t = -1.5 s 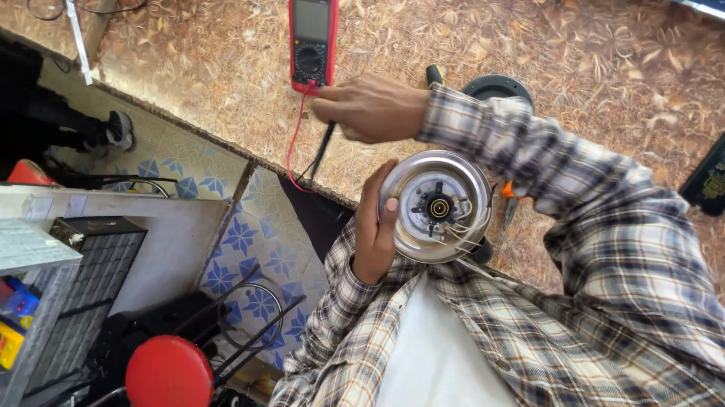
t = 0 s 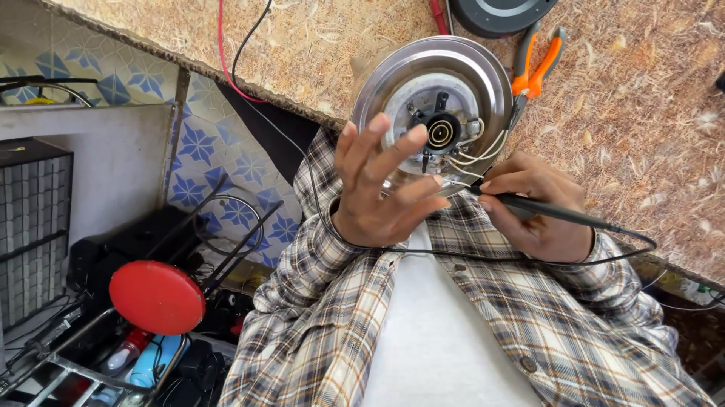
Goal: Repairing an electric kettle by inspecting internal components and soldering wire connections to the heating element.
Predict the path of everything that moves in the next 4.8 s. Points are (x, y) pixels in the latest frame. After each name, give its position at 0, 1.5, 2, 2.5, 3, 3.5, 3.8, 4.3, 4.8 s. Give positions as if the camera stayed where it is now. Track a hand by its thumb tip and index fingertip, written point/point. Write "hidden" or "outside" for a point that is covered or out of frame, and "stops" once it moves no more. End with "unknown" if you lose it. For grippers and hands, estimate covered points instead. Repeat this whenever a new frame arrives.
black soldering iron: (537, 208) (558, 180) (533, 185) (526, 186) (527, 187) (525, 191) stops
left hand: (450, 205)/(438, 181) (455, 205)/(444, 177) (442, 208)/(428, 167) (455, 204)/(442, 161) (456, 200)/(440, 158) (449, 188)/(443, 160) stops
right hand: (480, 199)/(489, 191) (517, 177)/(514, 164) (484, 177)/(487, 162) (474, 174)/(477, 159) stops

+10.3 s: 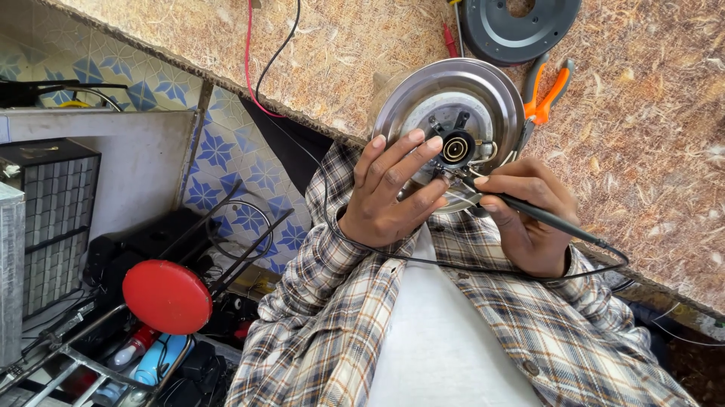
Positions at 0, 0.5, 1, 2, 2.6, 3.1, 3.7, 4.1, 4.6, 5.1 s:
black soldering iron: (527, 208) (533, 208) (527, 210) (539, 200) (520, 213) (512, 218) (512, 226) (511, 230) (524, 227) (563, 210)
left hand: (451, 199)/(449, 182) (451, 200)/(449, 182) (451, 200)/(448, 183) (337, 126)/(345, 111) (355, 270)/(362, 268) outside outside outside outside (468, 207)/(476, 204)
right hand: (488, 197)/(481, 180) (492, 196)/(481, 180) (488, 198)/(480, 183) (529, 200)/(498, 193) (517, 217)/(482, 207) (496, 231)/(473, 217) (494, 238)/(471, 225) (490, 242)/(468, 228) (503, 241)/(476, 225) (541, 216)/(510, 204)

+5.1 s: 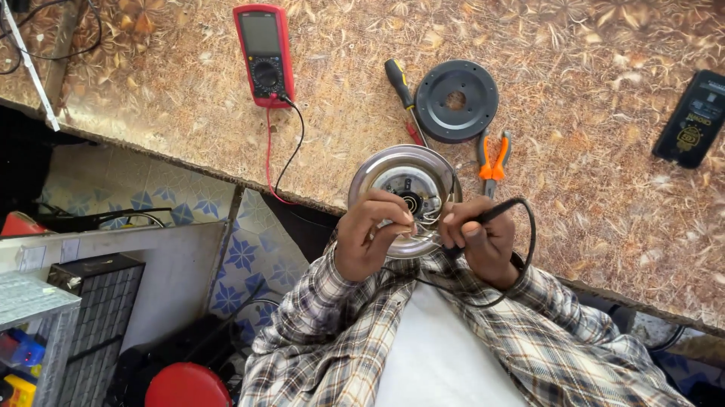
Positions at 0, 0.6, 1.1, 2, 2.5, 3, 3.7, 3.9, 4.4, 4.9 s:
black soldering iron: (481, 218) (470, 264) (488, 214) (431, 223) (434, 219) (430, 219) (432, 227) stops
left hand: (406, 221)/(410, 218) (431, 231)/(437, 228) (358, 214)/(370, 211) (354, 203)/(364, 204) (367, 212)/(370, 216) (381, 215)/(379, 220) stops
right hand: (465, 224)/(446, 223) (434, 234)/(432, 230) (462, 200)/(457, 194) (428, 211)/(424, 205) (424, 205)/(426, 202) (421, 206)/(425, 205) (426, 214)/(425, 208) (427, 217)/(421, 209) (427, 215)/(421, 206) (428, 208)/(425, 204)

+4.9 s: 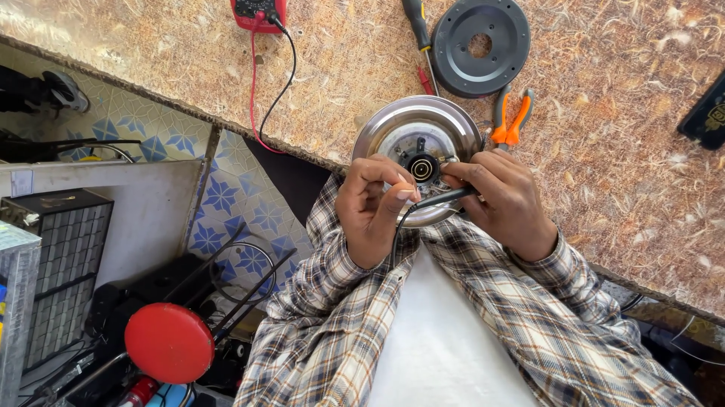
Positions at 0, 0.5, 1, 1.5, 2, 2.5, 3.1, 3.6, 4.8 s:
black soldering iron: (452, 196) (451, 194) (480, 198) (516, 196) (511, 192) (509, 193) (510, 197) (505, 198) (527, 187)
right hand: (449, 176)/(446, 170) (445, 174)/(443, 170) (454, 185)/(460, 181) (487, 193)/(479, 178) (473, 175)/(470, 174) (470, 179)/(466, 176) (469, 184)/(463, 179) (463, 185)/(460, 181) (504, 189)/(482, 185)

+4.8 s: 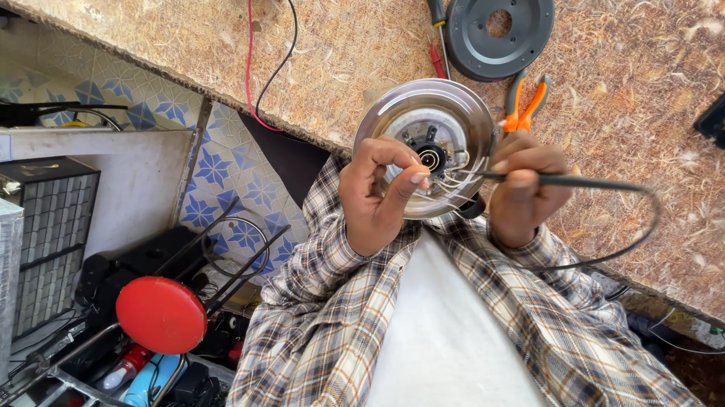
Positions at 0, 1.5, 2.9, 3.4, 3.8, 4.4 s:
black soldering iron: (546, 180) (464, 183) (464, 177) stops
left hand: (424, 168)/(416, 171) (438, 152)/(429, 157) stops
right hand: (521, 181)/(495, 175) (461, 152)/(465, 149) (467, 150)/(468, 147) (462, 155)/(464, 152) (464, 156)/(461, 153) (461, 150)/(468, 146)

